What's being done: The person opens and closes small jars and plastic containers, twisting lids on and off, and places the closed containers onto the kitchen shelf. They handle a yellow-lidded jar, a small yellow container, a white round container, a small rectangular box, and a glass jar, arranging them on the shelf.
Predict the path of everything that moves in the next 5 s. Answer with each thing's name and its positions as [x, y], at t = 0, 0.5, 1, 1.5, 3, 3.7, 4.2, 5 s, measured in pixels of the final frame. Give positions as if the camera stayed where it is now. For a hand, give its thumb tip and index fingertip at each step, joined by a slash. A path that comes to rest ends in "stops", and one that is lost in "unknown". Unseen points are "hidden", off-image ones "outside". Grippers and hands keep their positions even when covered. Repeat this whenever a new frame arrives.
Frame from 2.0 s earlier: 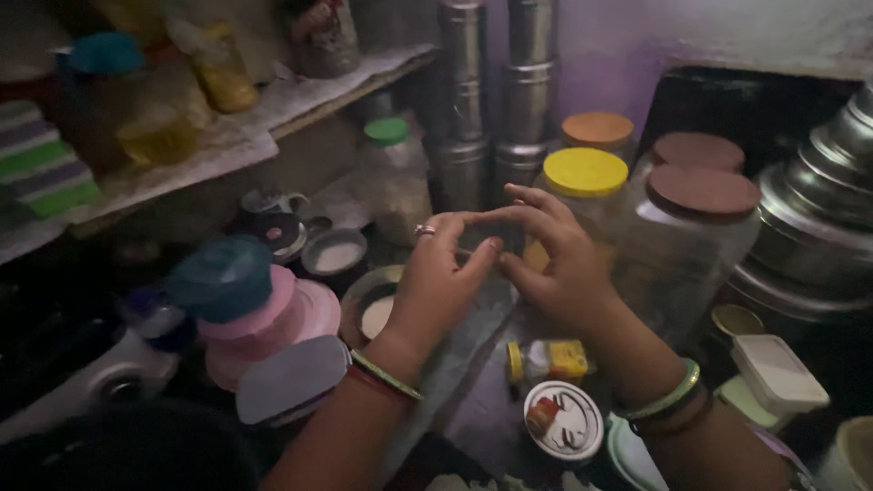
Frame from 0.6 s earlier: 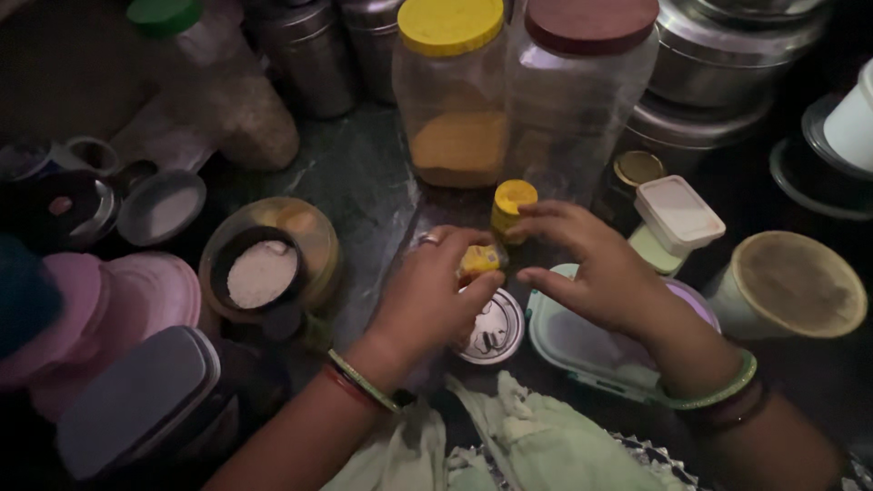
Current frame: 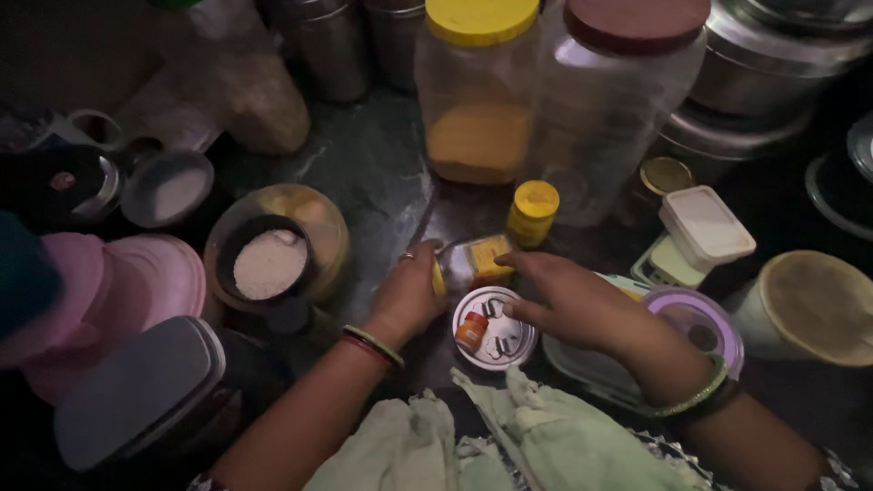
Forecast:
small clear jar with yellow-orange label: [475, 262] [456, 254] [447, 253] [444, 253] [447, 240] [437, 259] stops
small yellow jar lid: [438, 277] [458, 240] [444, 237] [436, 236] [451, 205] [446, 239] [446, 244] [468, 190]
left hand: [443, 295]/[437, 245] [465, 271]/[446, 216] [473, 285]/[437, 227] [469, 284]/[441, 234] [462, 271]/[430, 214] [454, 298]/[439, 240] [450, 297]/[424, 246] [448, 298]/[418, 248]
right hand: [509, 309]/[502, 255] [500, 294]/[492, 244] [433, 271]/[459, 217] [424, 265]/[447, 216] [435, 218]/[447, 181] [457, 220]/[447, 221] [446, 224]/[430, 226] [479, 180]/[462, 162]

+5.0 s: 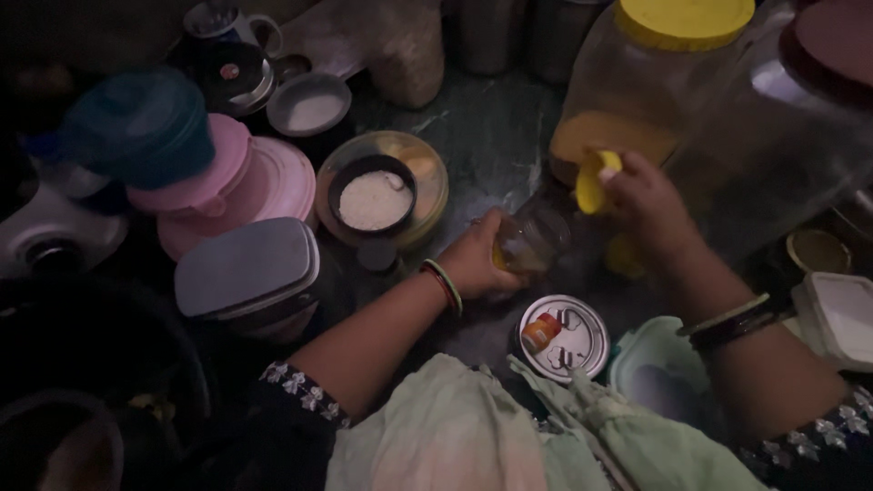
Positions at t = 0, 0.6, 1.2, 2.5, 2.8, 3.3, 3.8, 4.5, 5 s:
small yellow jar lid: [596, 181] [614, 170] [599, 182] [546, 230] stops
right hand: [609, 175]/[592, 154] [648, 146]/[608, 141] [629, 159]/[590, 162] [538, 261]/[527, 202] [532, 258]/[536, 209] [545, 251]/[535, 186] [546, 253]/[539, 185] [558, 248]/[557, 189] [540, 267]/[536, 207]

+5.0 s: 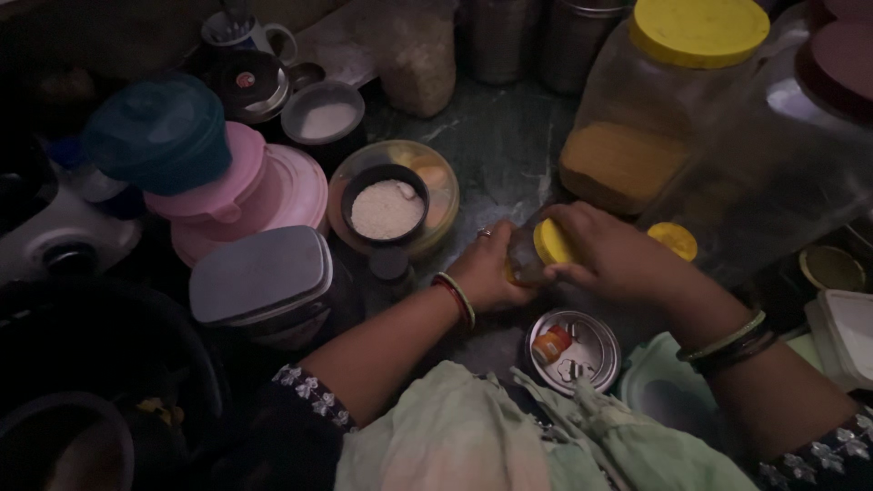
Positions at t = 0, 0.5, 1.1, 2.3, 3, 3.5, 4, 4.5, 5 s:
small clear jar with yellow-orange label: [529, 255] [529, 249] [530, 232] [328, 137] outside outside outside outside outside
small yellow jar lid: [552, 243] [551, 236] [546, 206] outside outside outside outside outside outside
left hand: [541, 290]/[514, 236] [531, 288]/[509, 230] [546, 272]/[501, 206] [436, 181]/[415, 89] [108, 49]/outside [119, 26]/outside outside outside outside
right hand: [548, 275]/[545, 216] [541, 261]/[552, 214] [561, 221]/[569, 184] [457, 227]/[488, 66] [218, 103]/outside [195, 11]/outside outside outside outside

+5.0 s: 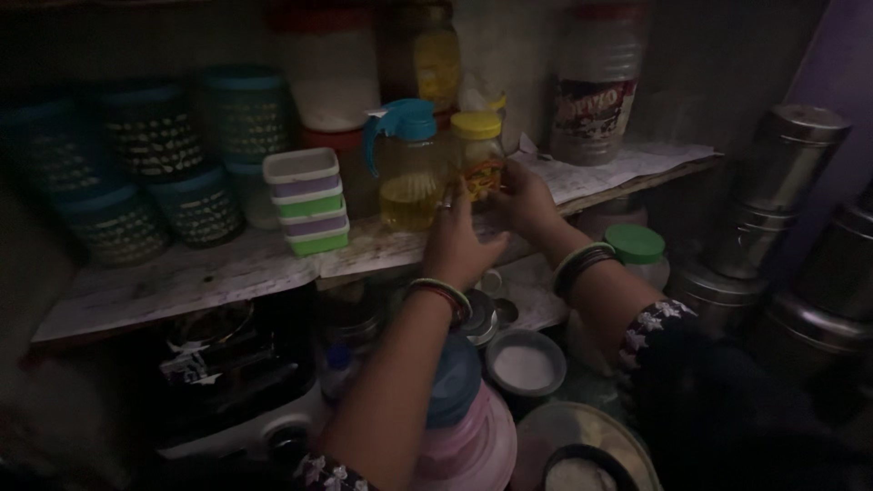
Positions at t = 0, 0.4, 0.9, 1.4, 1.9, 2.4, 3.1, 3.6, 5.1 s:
small clear jar with yellow-orange label: [479, 161] [477, 163] [502, 154] [549, 131] [533, 132] [526, 134] [530, 158] stops
small yellow jar lid: [476, 124] [476, 126] [504, 118] [547, 97] [535, 103] [526, 108] [531, 107] stops
black round container of white powder: [525, 372] [525, 372] [525, 372] [525, 372] [525, 372] [525, 372] [525, 372] [525, 372] [600, 378]
translucent round plastic lid: [525, 363] [525, 363] [525, 363] [525, 363] [525, 363] [525, 363] [525, 363] [525, 363] [599, 366]
left hand: [504, 238]/[455, 176] [506, 240]/[457, 169] [509, 238]/[461, 171] [498, 208]/[504, 187] [498, 207]/[495, 195] [498, 207]/[490, 188] [513, 209]/[490, 185] [545, 282]/[518, 215] [597, 399]/[579, 346]
right hand: [486, 192]/[487, 168] [481, 201]/[496, 165] [482, 185]/[526, 153] [526, 155]/[557, 130] [514, 161]/[556, 131] [522, 174]/[518, 165] [520, 197]/[535, 170] [550, 263]/[558, 214] [616, 363]/[616, 365]

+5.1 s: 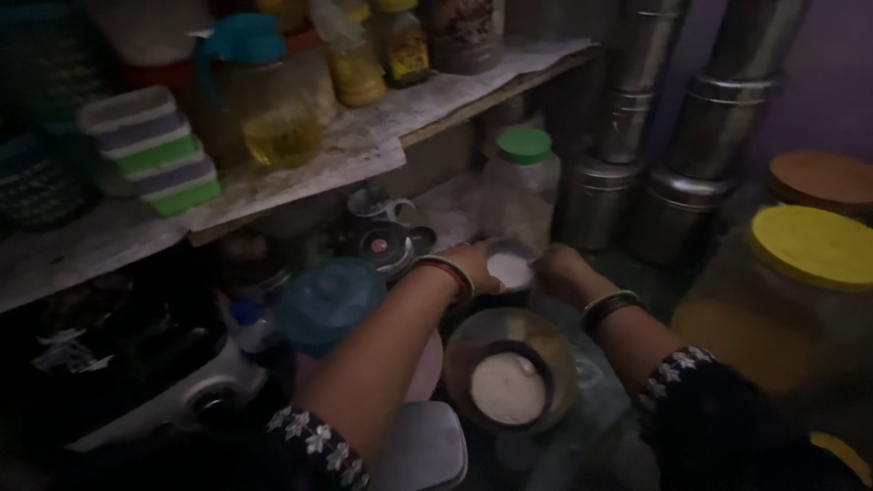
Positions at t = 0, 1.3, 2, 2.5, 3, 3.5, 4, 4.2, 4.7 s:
black round container of white powder: [509, 274] [572, 303] [572, 303] [572, 303] [572, 303] [571, 300] [572, 299] [572, 299] [573, 255]
translucent round plastic lid: [509, 265] [586, 254] [588, 253] [586, 268] [575, 281] [571, 285] [572, 287] [572, 286] [574, 234]
left hand: [503, 291]/[486, 249] [560, 227]/[561, 242] [565, 236]/[553, 246] [562, 255]/[555, 272] [562, 292]/[552, 262] [550, 291]/[538, 267] [550, 291]/[545, 277] [549, 294]/[546, 275] [547, 242]/[546, 224]
right hand: [529, 261]/[529, 263] [617, 248]/[608, 246] [614, 249]/[606, 256] [608, 260]/[605, 269] [608, 266]/[607, 263] [604, 270]/[606, 268] [607, 274]/[595, 282] [606, 273]/[594, 284] [612, 216]/[601, 229]

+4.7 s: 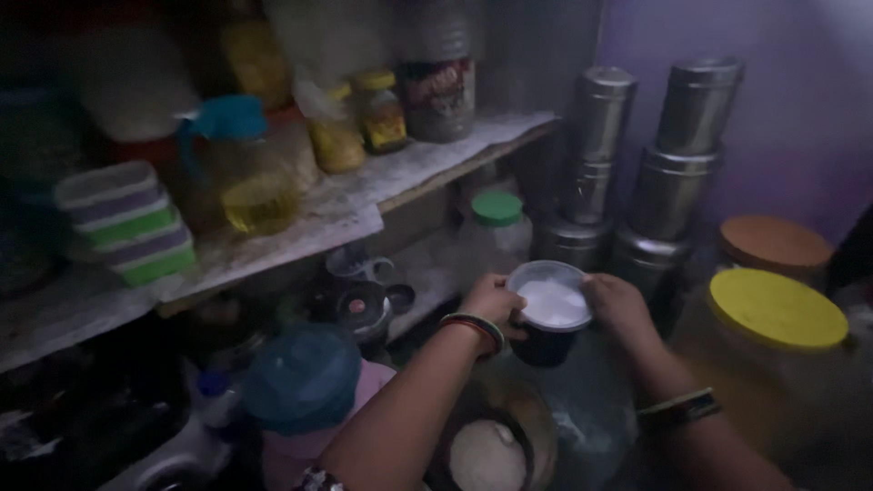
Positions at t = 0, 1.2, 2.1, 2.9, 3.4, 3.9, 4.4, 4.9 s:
black round container of white powder: [550, 316] [377, 156] [372, 137] [425, 121] [431, 119] [423, 118] stops
translucent round plastic lid: [550, 295] [373, 116] [363, 106] [416, 85] [424, 82] [416, 81] stops
left hand: [525, 302]/[524, 284] [347, 126]/[344, 121] [335, 100]/[328, 105] [403, 205]/[385, 167] [409, 210]/[383, 167] [409, 217]/[379, 169] [408, 225]/[387, 183] [411, 268]/[394, 192]
right hand: [585, 276]/[576, 288] [419, 104]/[403, 101] [341, 176]/[404, 95] [404, 146]/[450, 71] [423, 153]/[460, 105] [421, 164]/[449, 134] [433, 172]/[446, 167] [432, 232]/[441, 200]

